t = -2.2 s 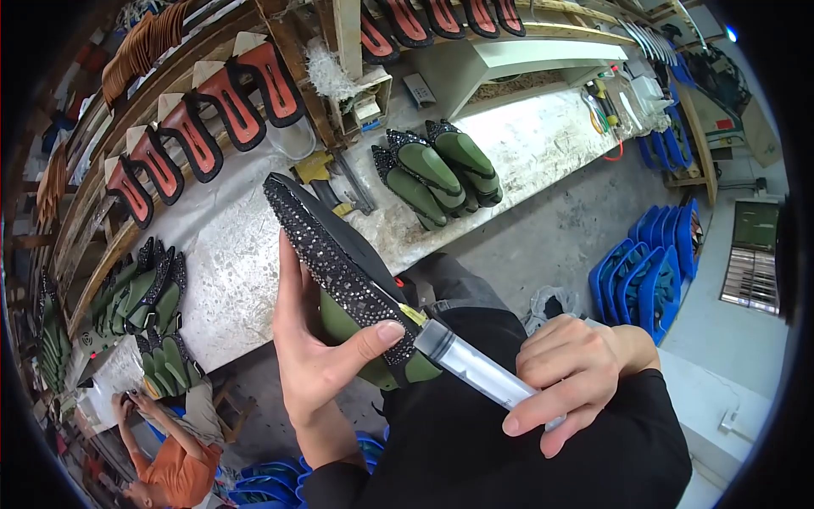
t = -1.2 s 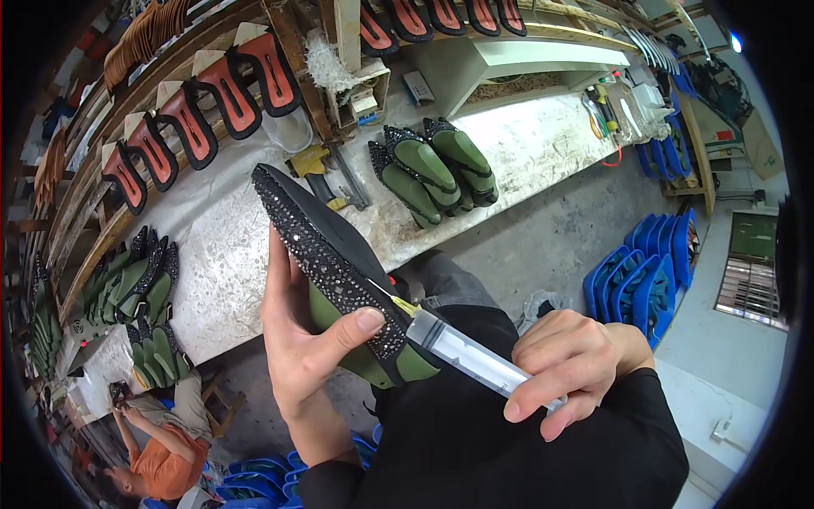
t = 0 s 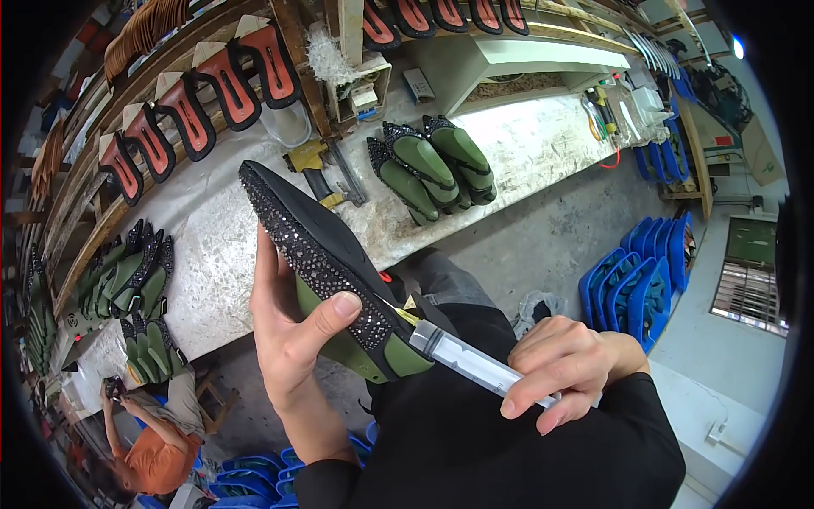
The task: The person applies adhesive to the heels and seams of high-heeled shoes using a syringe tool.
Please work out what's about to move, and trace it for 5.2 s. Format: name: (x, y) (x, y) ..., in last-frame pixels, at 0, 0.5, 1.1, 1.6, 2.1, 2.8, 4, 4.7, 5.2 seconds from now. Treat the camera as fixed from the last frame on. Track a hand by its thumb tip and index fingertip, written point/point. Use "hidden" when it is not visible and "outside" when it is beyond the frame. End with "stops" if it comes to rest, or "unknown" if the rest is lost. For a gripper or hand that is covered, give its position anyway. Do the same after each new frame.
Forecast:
clear syringe with yellow needle hub: (473, 364) (476, 372) (479, 378) (528, 251) (538, 209) (566, 168) (212, 239) (119, 301) (191, 118)
green shoe with black studded toe: (331, 274) (330, 276) (326, 276) (300, 252) (304, 237) (354, 187) (361, 172) stops
green shoe with black studded toe: (161, 345) (161, 345) (161, 345) (161, 345) (161, 345) (161, 345) (134, 332) (141, 374) (299, 391)
left hand: (357, 305)/(289, 211) (345, 304)/(288, 216) (343, 304)/(281, 217) (306, 235)/(266, 221) (327, 254)/(292, 244) (386, 205)/(354, 192) (154, 345)/(141, 350) (155, 394)/(150, 397) (275, 394)/(243, 367)
right hand: (524, 423)/(505, 408) (526, 428)/(505, 410) (529, 432)/(507, 415) (624, 282)/(561, 272) (612, 238)/(558, 223) (616, 188)/(577, 184) (221, 250)/(235, 240) (117, 333)/(134, 304) (616, 424)/(435, 235)

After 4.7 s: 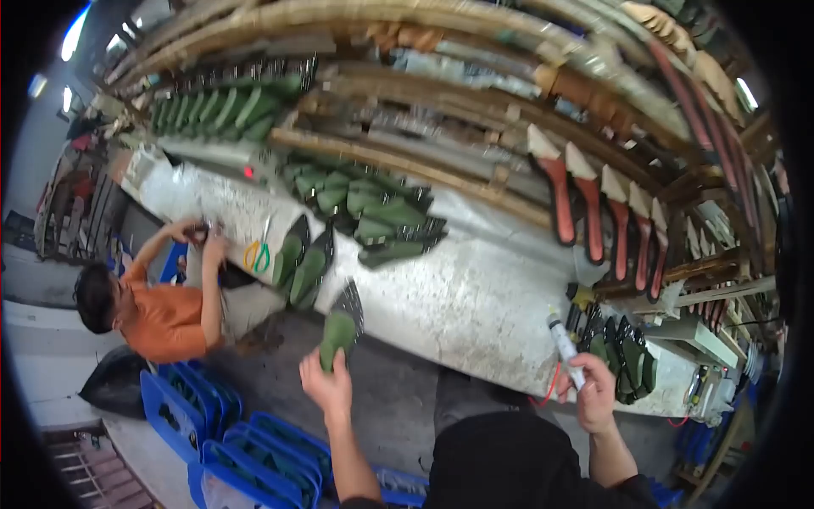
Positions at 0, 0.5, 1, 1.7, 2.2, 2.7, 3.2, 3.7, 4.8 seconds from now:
clear syringe with yellow needle hub: (566, 350) (721, 419) (676, 490) (689, 480) (687, 479) (684, 482) (683, 481) (681, 483) (676, 484)
green shoe with black studded toe: (341, 327) (637, 459) (669, 456) (675, 449) (673, 452) (669, 452) (669, 450) (673, 449) (668, 443)
left hand: (341, 358)/(327, 352) (593, 461)/(606, 443) (657, 450)/(659, 447) (672, 489)/(681, 433) (670, 492)/(679, 436) (665, 491)/(677, 435) (663, 488)/(677, 433) (666, 483)/(679, 434) (665, 463)/(668, 426)
right hand: (588, 386)/(570, 363) (710, 462)/(714, 436) outside/(669, 506) (687, 507)/(687, 498) (684, 506)/(683, 498) (684, 504)/(683, 498) stops

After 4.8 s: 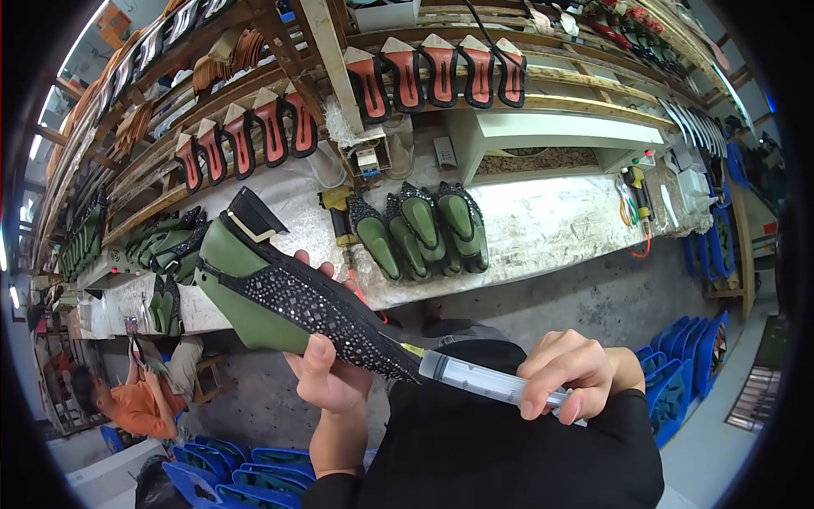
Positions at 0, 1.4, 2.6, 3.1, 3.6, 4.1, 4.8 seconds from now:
clear syringe with yellow needle hub: (486, 382) (509, 268) (523, 328) (505, 326) (509, 328) (520, 332) (515, 344)
green shoe with black studded toe: (295, 295) (342, 286) (425, 304) (417, 306) (414, 305) (413, 302) (400, 298)
left hand: (315, 337)/(282, 266) (310, 280)/(332, 261) (452, 364)/(389, 253) (446, 367)/(381, 252) (444, 366)/(379, 254) (450, 364)/(376, 252) (441, 352)/(362, 247)
right hand: (552, 421)/(524, 412) (521, 387)/(512, 303) (588, 415)/(550, 379) (554, 417)/(524, 384) (562, 412)/(535, 383) (585, 402)/(554, 377) (580, 397)/(552, 379)

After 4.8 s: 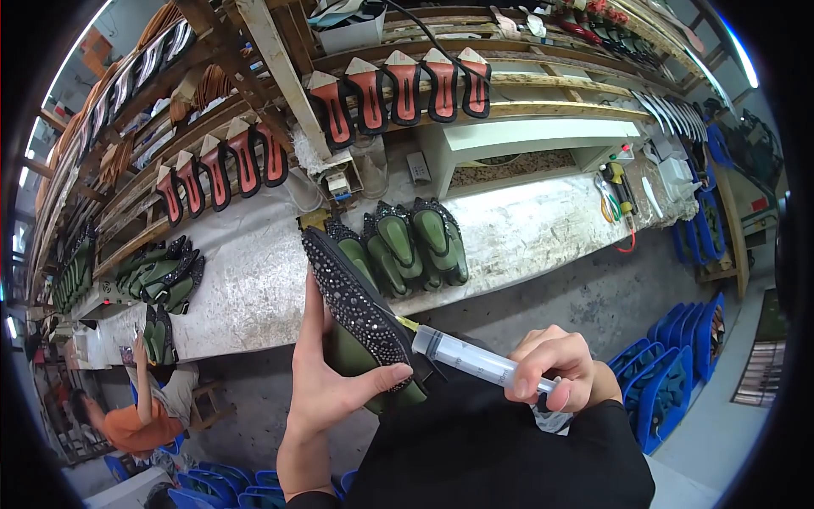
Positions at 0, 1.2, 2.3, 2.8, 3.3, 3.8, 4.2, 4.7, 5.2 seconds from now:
clear syringe with yellow needle hub: (474, 360) (458, 381) (454, 389) (455, 394) (457, 247) (364, 247) (501, 219) (539, 286) (635, 321)
green shoe with black studded toe: (362, 321) (348, 339) (325, 334) (309, 334) (326, 329) (344, 304) (332, 296) (363, 254) (398, 256)
left hand: (406, 371)/(324, 273) (357, 353)/(320, 274) (320, 338)/(291, 277) (314, 348)/(273, 278) (363, 377)/(288, 274) (389, 359)/(314, 262) (350, 297)/(312, 261) (375, 249)/(358, 248) (377, 254)/(354, 238)
right hand: (547, 410)/(516, 393) (529, 421)/(500, 406) (530, 415)/(494, 408) (535, 406)/(495, 408) (601, 345)/(520, 312) (388, 337)/(370, 286) (502, 271)/(494, 242) (538, 322)/(535, 301) (627, 350)/(625, 335)

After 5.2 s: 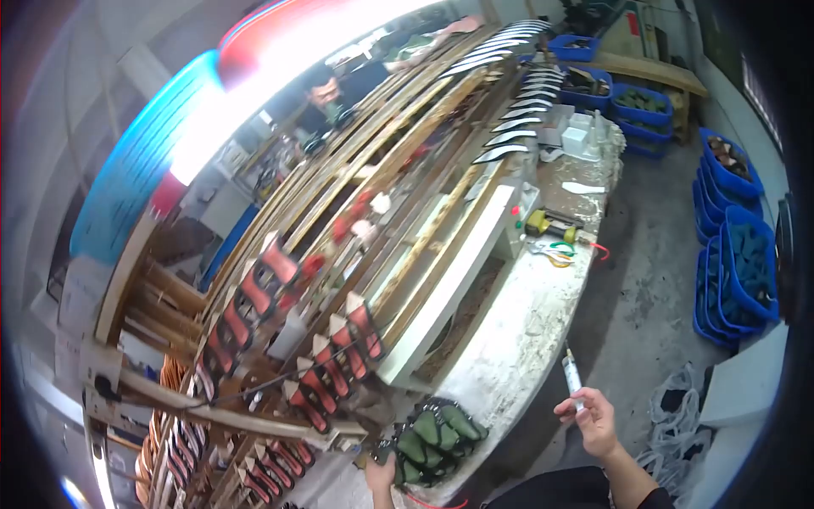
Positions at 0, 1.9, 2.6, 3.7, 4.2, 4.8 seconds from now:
clear syringe with yellow needle hub: (574, 379) (615, 136) (487, 475) outside outside outside
left hand: (394, 460)/(376, 458) (605, 321)/(598, 327) (635, 448)/(633, 450) outside outside outside
right hand: (580, 410)/(575, 396) (626, 149)/(617, 148) (511, 464)/(494, 468) outside outside outside

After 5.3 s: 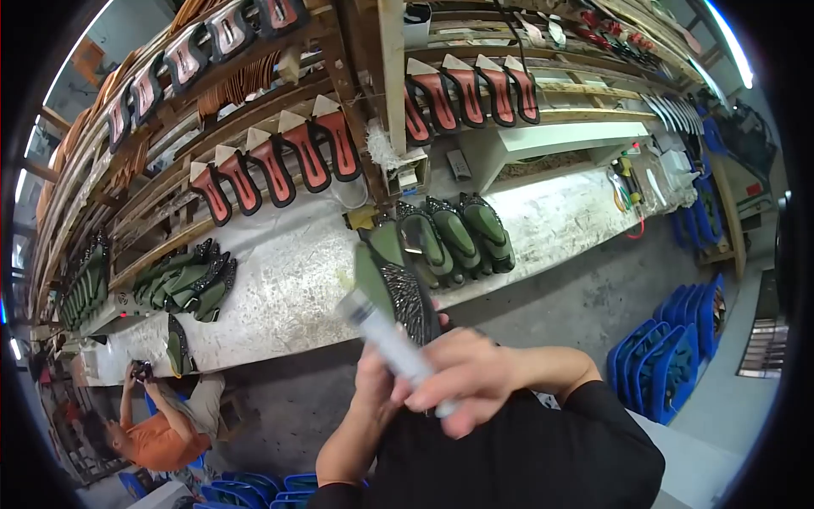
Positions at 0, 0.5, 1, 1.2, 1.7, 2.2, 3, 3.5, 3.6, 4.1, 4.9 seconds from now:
clear syringe with yellow needle hub: (394, 347) (374, 426) (342, 428) (335, 424) (331, 435) (323, 439) (332, 448) (338, 453) (338, 453) (340, 453) (351, 454)
green shoe with black studded toe: (397, 290) (319, 335) (309, 345) (310, 346) (297, 342) (287, 338) (264, 335) (255, 332) (255, 331) (257, 337) (259, 337)
left hand: (404, 336)/(422, 302) (305, 439)/(315, 339) (294, 450)/(298, 348) (293, 450)/(301, 350) (286, 441)/(281, 348) (274, 441)/(269, 346) (269, 434)/(241, 347) (264, 425)/(228, 347) (263, 422)/(227, 346) (249, 405)/(230, 342) (218, 368)/(222, 338)
right hand: (454, 429)/(420, 396) outside/(398, 485) outside/(355, 481) (366, 504)/(355, 475) (369, 505)/(351, 478) (362, 508)/(345, 484) unknown

